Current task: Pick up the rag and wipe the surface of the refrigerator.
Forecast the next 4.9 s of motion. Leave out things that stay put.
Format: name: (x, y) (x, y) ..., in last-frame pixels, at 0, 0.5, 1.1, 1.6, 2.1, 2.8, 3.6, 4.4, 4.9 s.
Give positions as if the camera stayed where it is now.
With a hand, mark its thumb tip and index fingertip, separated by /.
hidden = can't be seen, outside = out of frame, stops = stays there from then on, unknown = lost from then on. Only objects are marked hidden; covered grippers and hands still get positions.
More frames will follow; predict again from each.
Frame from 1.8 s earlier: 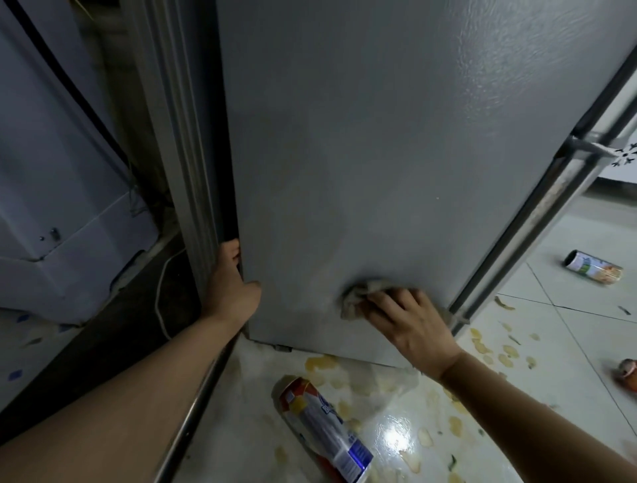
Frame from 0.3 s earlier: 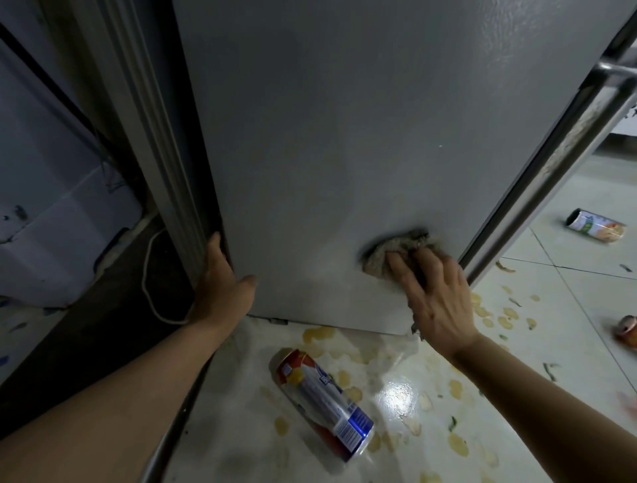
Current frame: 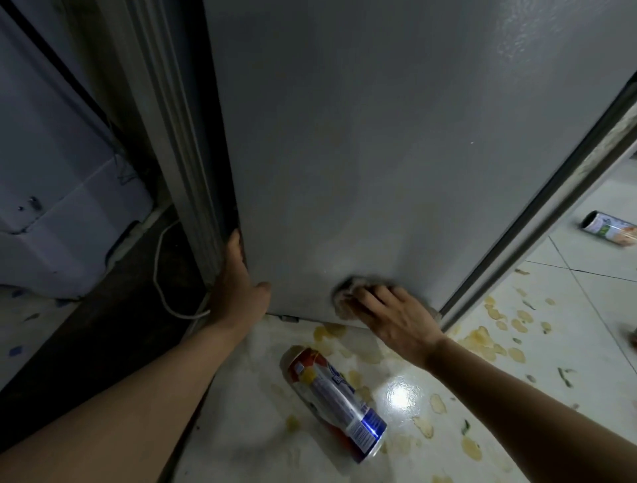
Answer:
gray-brown rag: (358, 295) (324, 289) (272, 268) (260, 272) (282, 303) (311, 302) (319, 306) (338, 309) (428, 329)
left hand: (268, 281)/(241, 227) (264, 281)/(241, 226) (242, 288)/(245, 246) (223, 300)/(230, 259) (230, 302)/(236, 258) (268, 298)/(250, 256) (267, 302)/(242, 255) (265, 308)/(248, 257) (315, 312)/(288, 276)
right hand: (382, 321)/(346, 295) (335, 317)/(303, 296) (288, 283)/(266, 262) (267, 291)/(244, 271) (265, 328)/(238, 312) (325, 336)/(278, 320) (321, 336)/(282, 319) (341, 334)/(294, 323) (414, 350)/(385, 332)

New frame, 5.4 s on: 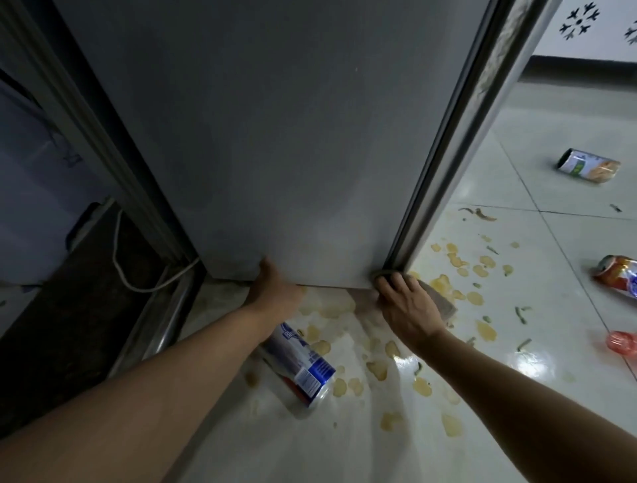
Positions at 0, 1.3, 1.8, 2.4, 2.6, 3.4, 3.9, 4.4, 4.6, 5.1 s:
gray-brown rag: (416, 293) hidden hidden outside outside (445, 183) (408, 258) (386, 292) (384, 306) (463, 315)

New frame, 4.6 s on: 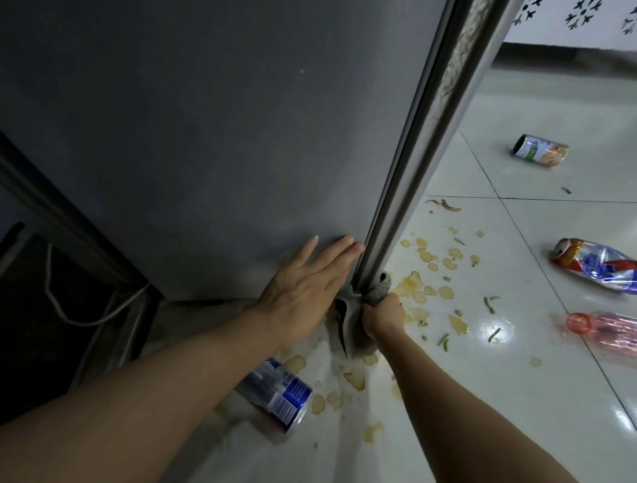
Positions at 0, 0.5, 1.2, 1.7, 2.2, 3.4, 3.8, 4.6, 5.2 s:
gray-brown rag: (358, 311) (439, 331) hidden hidden hidden hidden hidden outside outside
left hand: (318, 285)/(354, 250) (316, 338)/(383, 215) unknown
right hand: (365, 302)/(381, 300) (459, 303)/(455, 301) unknown

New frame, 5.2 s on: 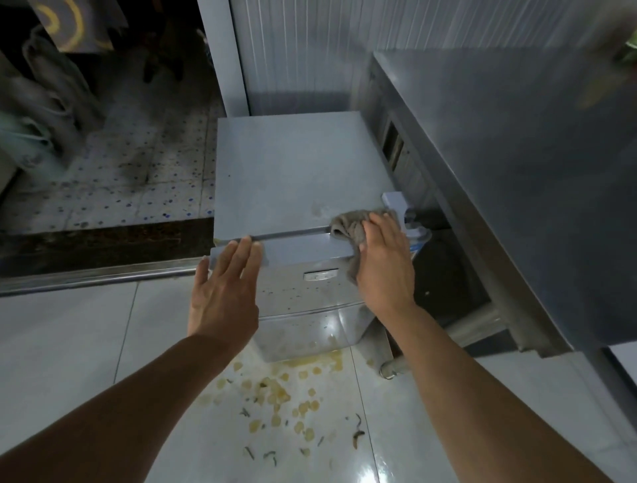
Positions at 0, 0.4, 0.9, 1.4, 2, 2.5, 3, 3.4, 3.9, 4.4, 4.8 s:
gray-brown rag: (358, 232) (401, 236) (379, 249) (276, 266) (335, 262) (247, 277) (211, 270) (253, 301) (290, 285) (321, 274) (367, 252)
left hand: (242, 302)/(255, 239) (236, 307)/(253, 250) (230, 307)/(237, 255) (206, 305)/(208, 254) (211, 294)/(212, 256) (217, 289)/(200, 257) (212, 303)/(188, 281) (223, 314)/(192, 292) (251, 294)/(213, 274) (261, 290)/(222, 275) (260, 290)/(222, 276)
right hand: (355, 251)/(366, 219) (404, 246)/(424, 215) (361, 265)/(404, 230) (259, 285)/(288, 248) (321, 269)/(363, 250) (242, 288)/(245, 272) (226, 282)/(207, 257) (257, 313)/(228, 308) (298, 289)/(294, 282) (328, 281)/(334, 266) (365, 262)/(387, 243)

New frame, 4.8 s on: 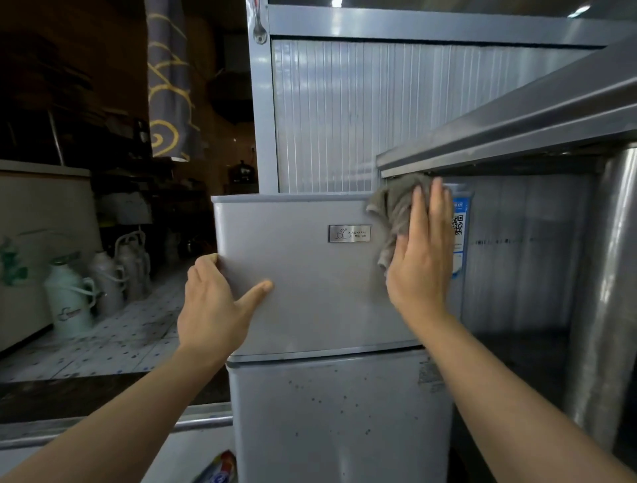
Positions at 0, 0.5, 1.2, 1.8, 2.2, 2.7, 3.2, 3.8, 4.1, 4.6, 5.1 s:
gray-brown rag: (401, 211) (444, 238) (447, 343) (349, 331) (321, 343) (267, 337) (240, 402) (293, 422) (282, 401) (244, 366) (247, 366)
left hand: (268, 280)/(223, 260) (274, 293)/(219, 270) (255, 317)/(224, 292) (246, 347)/(236, 345) (219, 357)/(237, 338) (211, 388)/(197, 337) (191, 408)/(176, 354) (262, 416)/(237, 387) (247, 416)/(237, 395) (188, 416)/(188, 380) (180, 412)/(176, 374)
right hand: (402, 230)/(422, 188) (439, 242)/(475, 214) (438, 343)/(470, 324) (327, 350)/(357, 320) (319, 354)/(332, 319) (252, 360)/(263, 323) (250, 422)/(221, 404) (314, 443)/(280, 418) (304, 407)/(282, 383) (251, 379)/(243, 358) (248, 380)/(244, 353)

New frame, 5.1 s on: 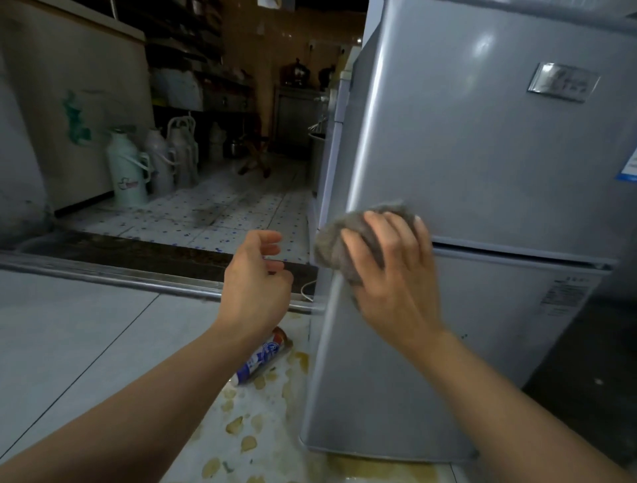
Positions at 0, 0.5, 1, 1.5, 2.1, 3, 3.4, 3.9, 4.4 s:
gray-brown rag: (360, 239) (353, 243) (456, 271) (535, 280) (564, 299) (445, 372) (393, 365) (352, 353) (334, 295)
left hand: (281, 268)/(280, 231) (318, 267)/(318, 236) (377, 264)/(340, 248) (376, 267)/(334, 249) (368, 272)/(332, 257) (349, 326)/(324, 310) (326, 349)/(325, 318) (298, 352)/(311, 328) (272, 363)/(277, 329)
right hand: (359, 253)/(360, 224) (350, 256)/(345, 225) (441, 274)/(462, 240) (527, 286)/(549, 254) (559, 299)/(603, 287) (424, 382)/(444, 354) (396, 375)/(375, 354) (366, 358)/(339, 341) (336, 305)/(324, 286)

